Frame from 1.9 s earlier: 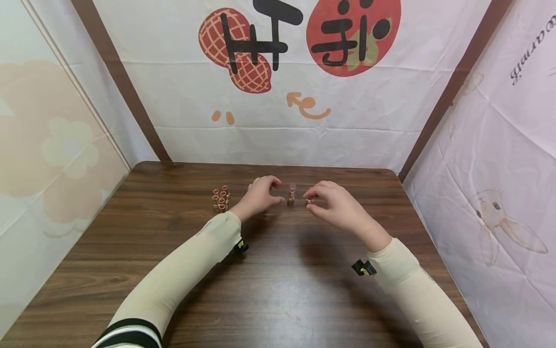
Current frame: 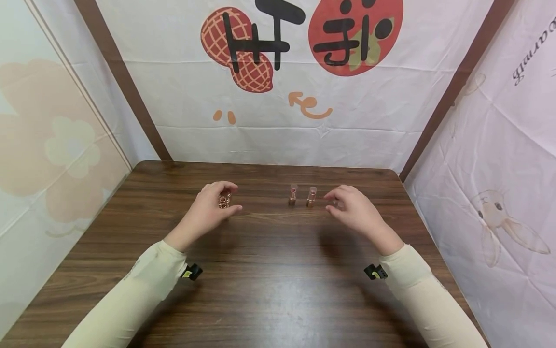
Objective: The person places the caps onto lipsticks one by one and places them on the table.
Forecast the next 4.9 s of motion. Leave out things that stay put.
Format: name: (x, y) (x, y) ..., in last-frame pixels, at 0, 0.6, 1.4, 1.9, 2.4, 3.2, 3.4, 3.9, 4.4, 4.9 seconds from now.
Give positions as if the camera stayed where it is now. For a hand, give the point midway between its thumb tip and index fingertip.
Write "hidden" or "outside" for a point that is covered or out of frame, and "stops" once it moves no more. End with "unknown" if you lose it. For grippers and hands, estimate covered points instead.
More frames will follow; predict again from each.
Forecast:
clear lipstick cap: hidden hidden (345, 208) (345, 208) (346, 208) (347, 207) (346, 206) (340, 203) (335, 203) (330, 201)
left hand: (228, 198) (208, 199) (199, 202) (201, 205) (205, 208) (211, 213) (212, 213) (216, 215) (216, 218) (223, 218)
right hand: (314, 204) (326, 204) (337, 207) (337, 208) (338, 209) (340, 206) (339, 205) (332, 202) (327, 202) (322, 199)

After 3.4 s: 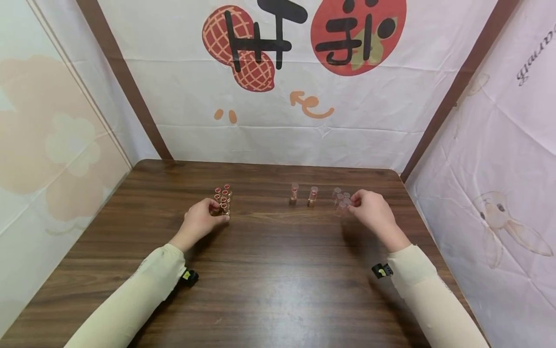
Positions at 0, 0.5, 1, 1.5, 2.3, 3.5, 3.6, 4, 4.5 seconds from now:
gold lipstick tube: (224, 210) (224, 209) (224, 210) (232, 212) (264, 217) (289, 219) stops
clear lipstick cap: (347, 207) (342, 204) (337, 203) (331, 201) (312, 197) (291, 202) (291, 203) (289, 206) (289, 208)
left hand: (213, 213) (216, 215) (216, 217) (224, 218) (255, 222) (279, 226) stops
right hand: (340, 205) (333, 203) (329, 202) (323, 200) (304, 195) (282, 200) (282, 201) (281, 204) (279, 208)

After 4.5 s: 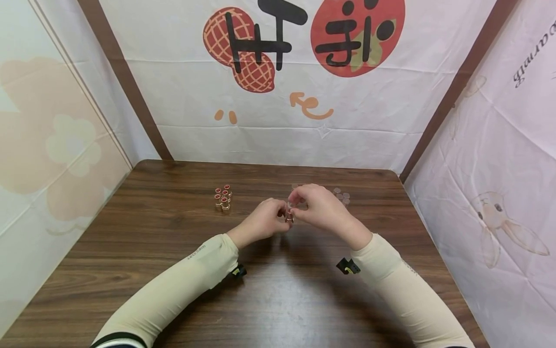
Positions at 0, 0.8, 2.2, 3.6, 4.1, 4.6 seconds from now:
gold lipstick tube: (289, 217) (289, 217) (277, 200) stops
clear lipstick cap: (289, 208) (289, 210) (277, 192) stops
left hand: (278, 222) (277, 221) (266, 203) (265, 200) stops
right hand: (279, 208) (279, 209) (295, 204) (299, 204) stops

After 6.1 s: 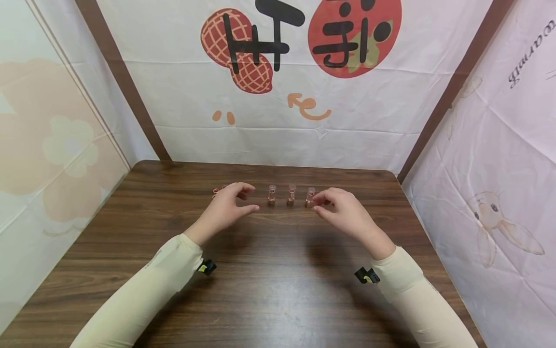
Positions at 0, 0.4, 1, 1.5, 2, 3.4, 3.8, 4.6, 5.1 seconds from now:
left hand: (245, 199) (220, 198) (201, 202) (203, 204) stops
right hand: (302, 205) (304, 205) (310, 203) (313, 203) (318, 201) (327, 207) (325, 207) (326, 208) (322, 204)

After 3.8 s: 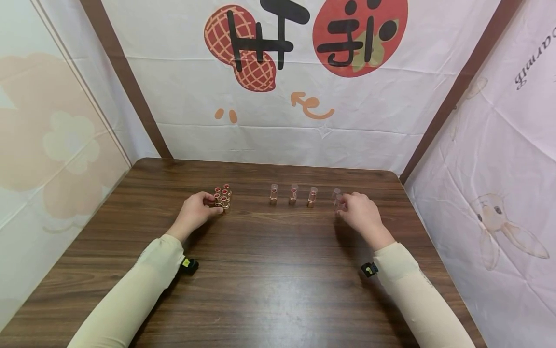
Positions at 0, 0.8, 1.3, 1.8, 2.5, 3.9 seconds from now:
gold lipstick tube: (218, 202) (218, 202) (218, 202) (218, 202) (213, 201) (268, 209)
clear lipstick cap: (339, 206) (338, 205) (335, 204) (329, 205) (325, 203) (306, 195)
left hand: (207, 205) (207, 205) (207, 205) (208, 205) (203, 206) (257, 215)
right hand: (327, 207) (328, 208) (324, 204) (320, 203) (317, 202) (298, 192)

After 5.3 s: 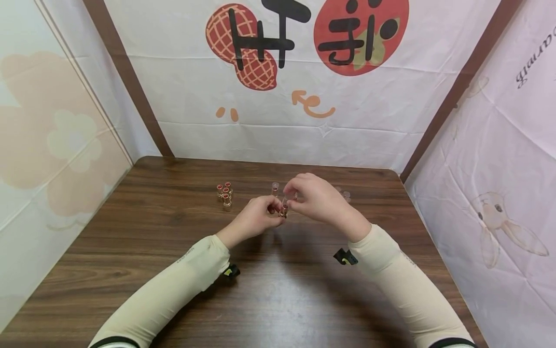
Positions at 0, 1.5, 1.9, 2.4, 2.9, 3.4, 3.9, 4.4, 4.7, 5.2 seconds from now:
gold lipstick tube: (283, 212) (287, 211) (288, 213) (295, 211) (302, 209) (311, 210) stops
clear lipstick cap: (286, 201) (288, 203) (290, 204) (296, 201) (304, 200) (312, 203) stops
left hand: (272, 216) (276, 214) (278, 216) (285, 214) (292, 213) (300, 214) (303, 214) (303, 214) (303, 213) (301, 209)
right hand: (276, 199) (277, 202) (280, 199) (291, 189) (293, 188) (294, 188) stops

